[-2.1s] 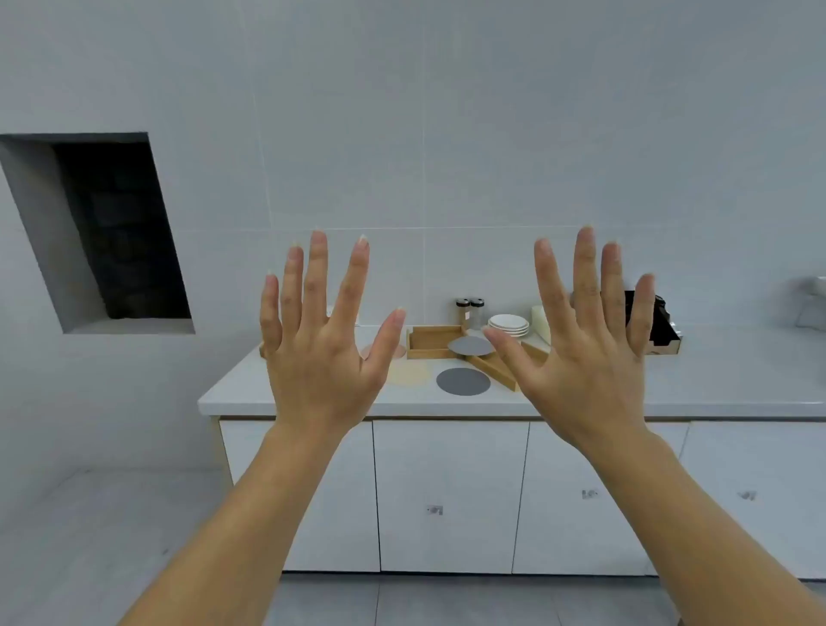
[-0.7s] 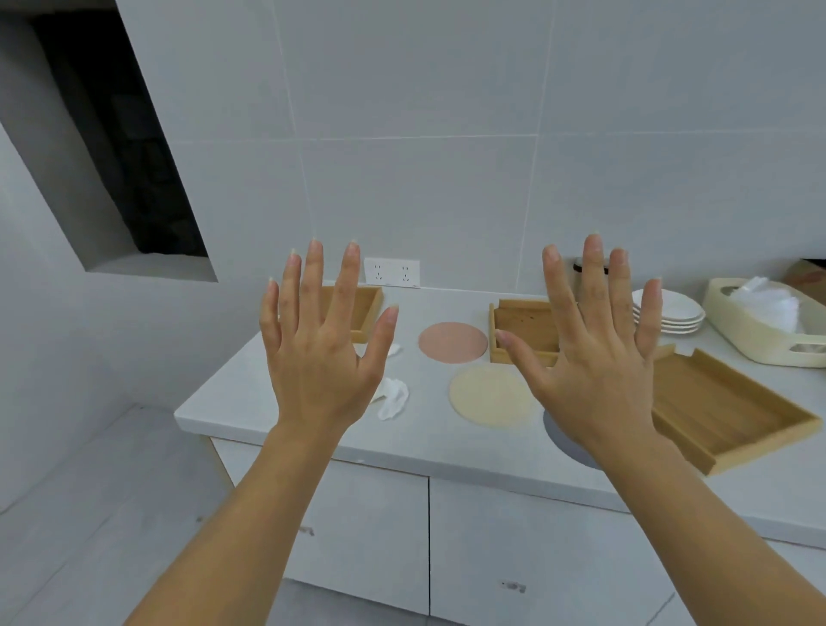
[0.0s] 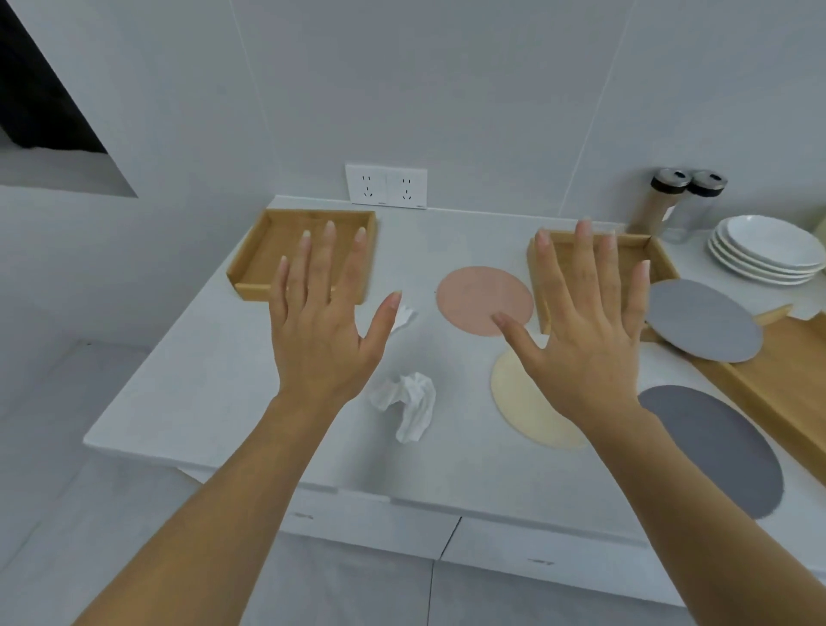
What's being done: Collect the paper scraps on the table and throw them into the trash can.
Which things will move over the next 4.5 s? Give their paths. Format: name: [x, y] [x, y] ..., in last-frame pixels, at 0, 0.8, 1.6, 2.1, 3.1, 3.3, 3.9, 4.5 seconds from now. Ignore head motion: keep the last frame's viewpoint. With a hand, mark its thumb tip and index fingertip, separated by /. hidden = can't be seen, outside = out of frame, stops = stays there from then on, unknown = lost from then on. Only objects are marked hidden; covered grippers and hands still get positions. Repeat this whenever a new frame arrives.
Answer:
crumpled white tissue: [410, 401] [425, 402] [329, 410] [300, 410] [238, 408] [243, 404] [386, 344] outside
crumpled white tissue wad: hidden [326, 380] [326, 380] [339, 378] [257, 437] [263, 432] [398, 387] [807, 477]
small white paper scrap: [403, 318] [403, 318] [380, 329] [396, 314] hidden hidden hidden hidden
thin white paper strip: hidden [313, 327] [313, 327] [313, 327] [297, 326] [296, 313] [474, 329] outside
left hand: [387, 284]/[352, 230] [440, 404]/[415, 389] [332, 393]/[320, 412] [354, 378]/[324, 373] [235, 375]/[236, 417] [244, 373]/[245, 410] [392, 339]/[380, 356] outside/[802, 423]
right hand: [504, 304]/[548, 228] [464, 346]/[481, 294] [369, 332]/[374, 310] [386, 310]/[402, 321] [318, 355]/[326, 344] [305, 320]/[313, 319] [464, 314]/[480, 337] outside

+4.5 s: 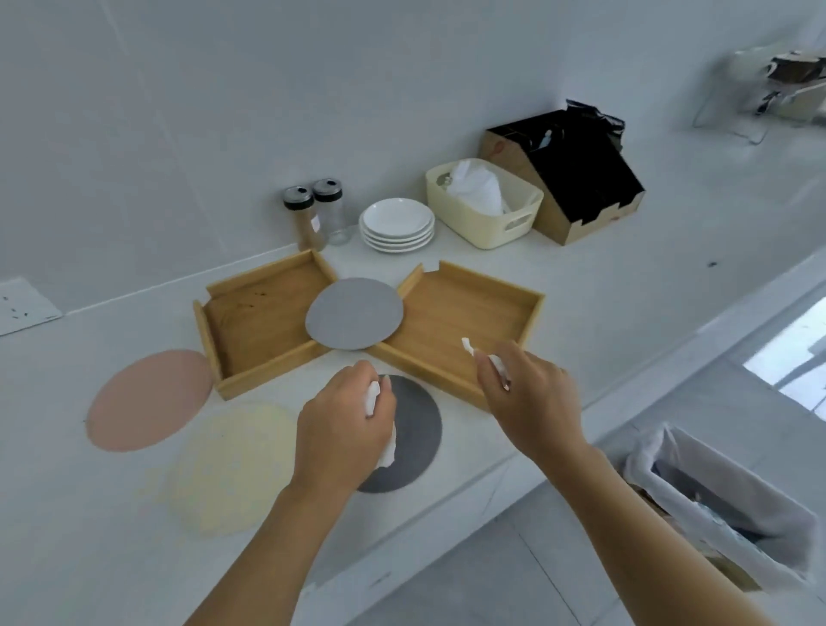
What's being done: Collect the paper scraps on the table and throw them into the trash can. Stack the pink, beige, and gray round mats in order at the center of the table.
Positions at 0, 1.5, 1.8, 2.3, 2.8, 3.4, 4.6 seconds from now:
crumpled white tissue: [373, 396] outside [790, 434] hidden hidden hidden hidden
crumpled white tissue wad: [387, 449] outside [794, 456] hidden hidden hidden hidden
thin white paper strip: [488, 360] outside outside hidden hidden hidden hidden
left hand: [383, 379]/[372, 404] outside [799, 429]/[788, 433] [742, 483]/[723, 458] outside/[809, 406] outside [578, 313]/[515, 276]
right hand: [481, 349]/[506, 384] outside outside [747, 496]/[766, 489] outside outside [630, 307]/[634, 235]

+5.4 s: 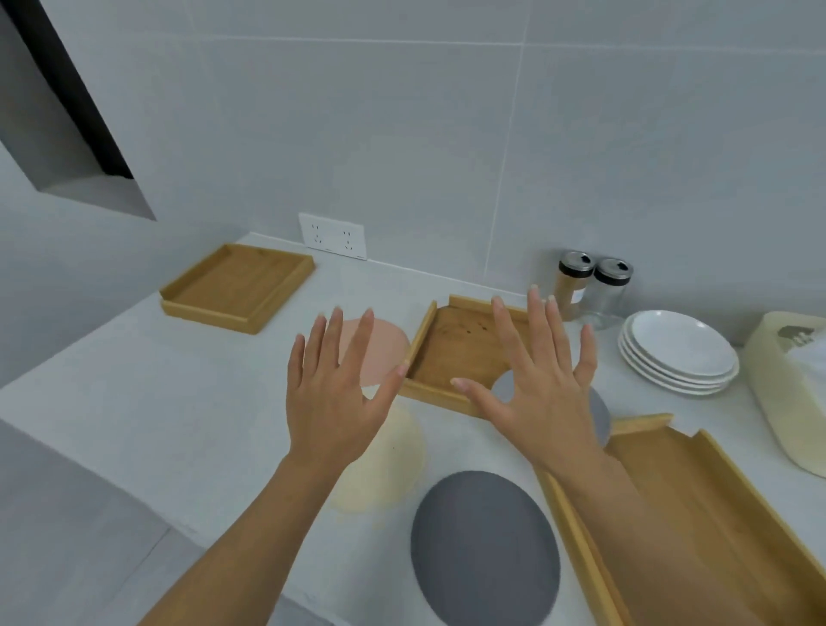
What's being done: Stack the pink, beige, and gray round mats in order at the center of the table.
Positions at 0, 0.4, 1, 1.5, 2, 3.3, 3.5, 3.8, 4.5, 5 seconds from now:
pink round mat: [377, 350] [377, 350] [377, 350] [362, 353] [367, 364] [362, 284] stops
left hand: [400, 359]/[365, 314] [354, 320]/[329, 288] [307, 274]/[297, 252] [344, 313]/[327, 309] [352, 340]/[336, 330] [362, 264]/[355, 254] [352, 262]/[347, 243] [339, 284]/[335, 263] [364, 369]/[370, 337] [368, 434]/[363, 398]
right hand: [456, 371]/[496, 298] [406, 320]/[432, 267] [355, 291]/[388, 245] [364, 332]/[391, 303] [367, 346]/[392, 328] [374, 270]/[400, 259] [365, 267]/[393, 238] [368, 288]/[397, 253] [398, 377]/[438, 346] [390, 445]/[430, 439]

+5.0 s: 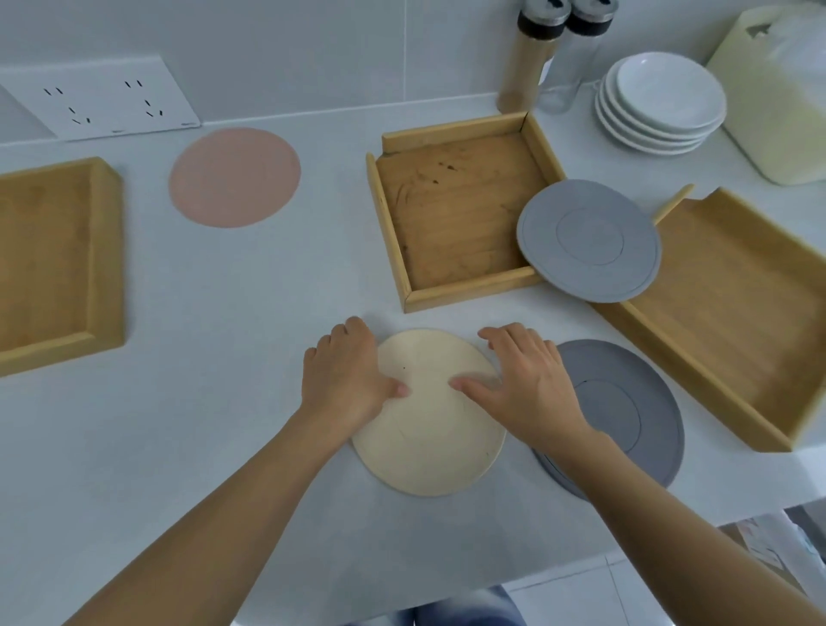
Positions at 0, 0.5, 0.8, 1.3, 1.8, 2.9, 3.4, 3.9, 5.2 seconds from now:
beige round mat: [429, 412] [398, 369] [342, 312] [248, 187] [241, 234] stops
light gray round mat: [589, 240] [589, 240] [589, 240] [589, 240] [589, 240] [589, 240] [573, 253] [575, 237] [247, 192]
left hand: [411, 385]/[368, 344] [356, 328]/[344, 317] [276, 310]/[267, 303] [197, 176]/[174, 158] [204, 170]/[157, 130] [557, 144]/[522, 79] [568, 194]/[509, 186] [537, 197]/[528, 190] [180, 183]/[160, 186]
right hand: [454, 385]/[482, 347] [434, 314]/[442, 317] [361, 238]/[365, 236] [268, 124]/[278, 127] [262, 160]/[273, 100] [605, 152]/[653, 76] [645, 210]/[670, 202] [648, 198]/[650, 202] [282, 151]/[305, 146]

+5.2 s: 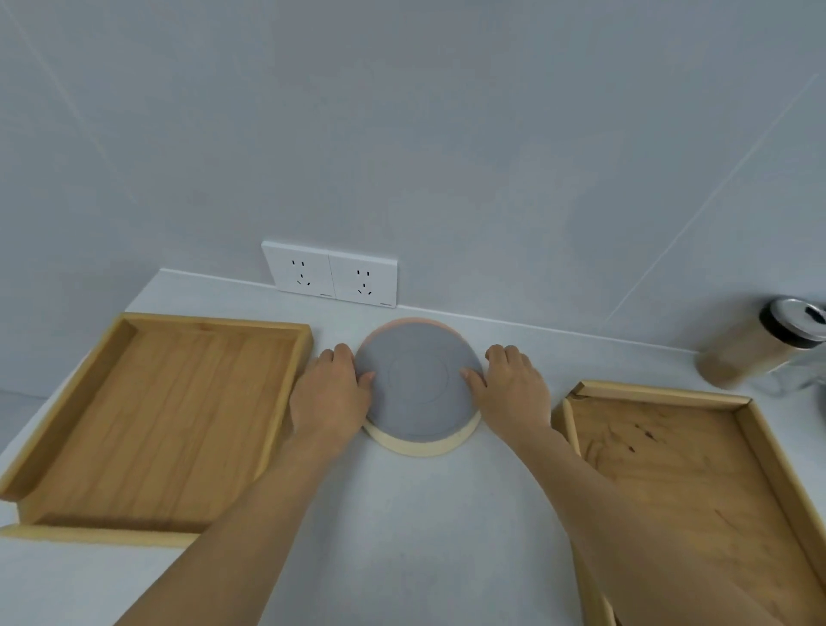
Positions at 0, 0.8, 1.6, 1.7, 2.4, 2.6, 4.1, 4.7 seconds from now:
light gray round mat: [417, 382] [390, 346] [390, 346] [390, 346] [390, 346] [390, 346] [390, 346] hidden
dark gray round mat: outside outside outside outside outside outside [456, 415] [414, 383]
left hand: [367, 367]/[346, 362] [673, 550]/[592, 418] outside outside outside outside [396, 385]/[400, 387] [364, 363]/[356, 362]
right hand: [471, 362]/[490, 358] [747, 594]/outside outside outside outside outside [526, 396]/[529, 405] [469, 364]/[479, 371]

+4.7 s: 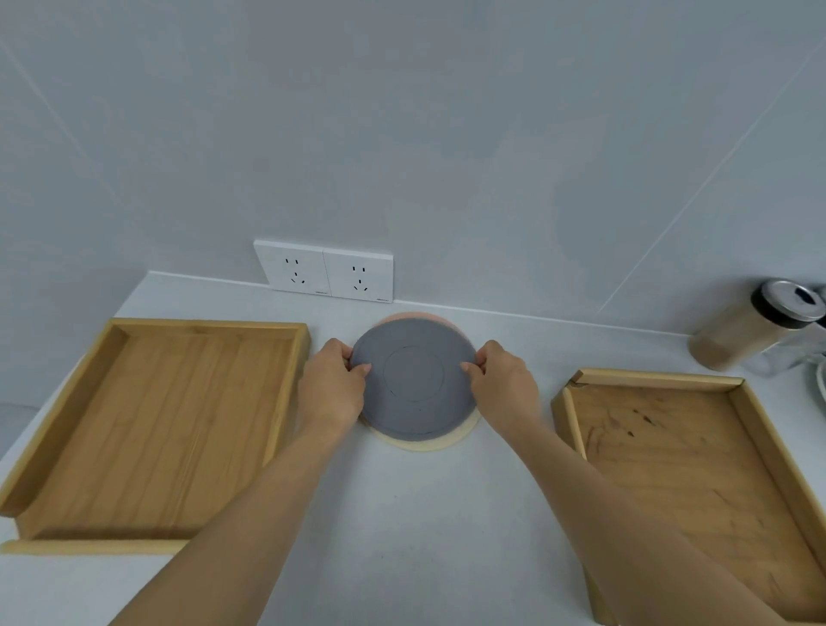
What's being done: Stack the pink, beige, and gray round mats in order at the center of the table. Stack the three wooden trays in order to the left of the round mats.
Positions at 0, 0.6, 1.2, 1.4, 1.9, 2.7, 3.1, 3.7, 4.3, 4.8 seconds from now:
square wooden tray: outside outside outside outside outside outside outside outside [421, 486] [240, 460]
left hand: [364, 360]/[355, 360] [414, 360]/[373, 300] [671, 435]/[610, 329] outside/[754, 362] outside outside outside [807, 515]/[737, 507] [258, 445]/[243, 460] [20, 458]/[2, 499]
right hand: [469, 357]/[478, 364] [455, 360]/[491, 292] [699, 426]/[811, 346] outside outside outside outside outside [576, 498]/[588, 525] [357, 417]/[373, 428]

